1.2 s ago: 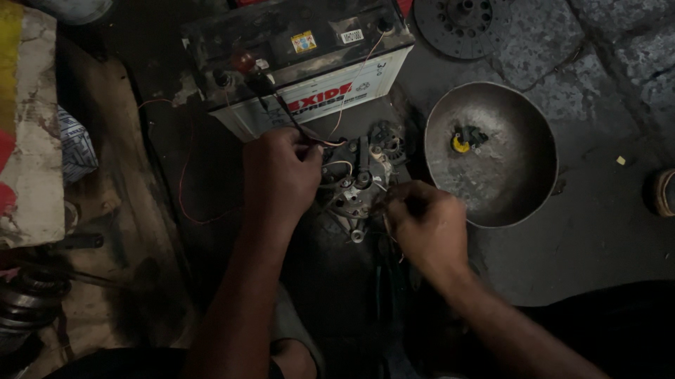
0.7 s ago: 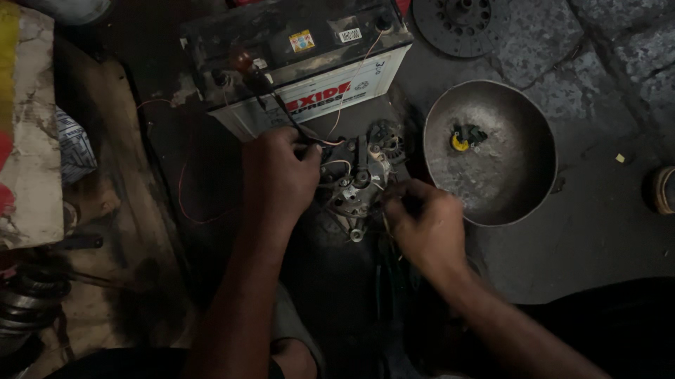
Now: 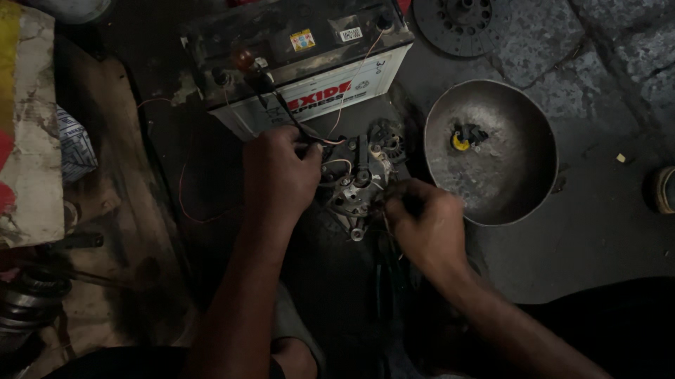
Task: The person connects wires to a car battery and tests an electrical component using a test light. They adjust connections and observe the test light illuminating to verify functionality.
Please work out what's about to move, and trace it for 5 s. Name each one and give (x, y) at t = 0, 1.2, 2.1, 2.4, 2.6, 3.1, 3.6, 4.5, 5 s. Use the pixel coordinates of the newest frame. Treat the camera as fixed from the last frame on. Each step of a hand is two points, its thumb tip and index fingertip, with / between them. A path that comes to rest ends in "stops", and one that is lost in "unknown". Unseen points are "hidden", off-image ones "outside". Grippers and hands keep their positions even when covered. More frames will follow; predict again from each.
thin red jumper wire: (386, 221) (386, 222) (386, 221) (379, 209) stops

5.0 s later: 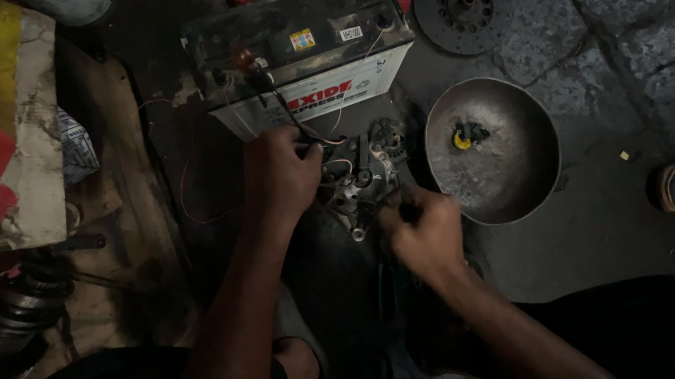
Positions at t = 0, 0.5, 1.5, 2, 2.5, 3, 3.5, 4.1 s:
test light with amber bulb and black lead: (259, 81) (259, 81) (255, 81) (257, 82) (257, 82) (256, 81) (256, 81) (235, 69)
thin red jumper wire: (382, 212) (381, 210) (404, 207) (405, 216) (405, 219) (405, 220) (407, 223) (397, 210)
left hand: (319, 145)/(314, 145) (318, 146)/(313, 145) (317, 145)/(309, 143) (318, 145)/(312, 143) (317, 145)/(312, 145) (318, 145)/(312, 143) (317, 144)/(310, 143) (309, 133)/(300, 131)
right hand: (389, 212)/(386, 206) (388, 208)/(386, 205) (409, 199)/(407, 201) (408, 200)/(403, 199) (410, 196)/(406, 200) (408, 193)/(404, 193) (419, 200)/(414, 213) (401, 210)/(404, 213)

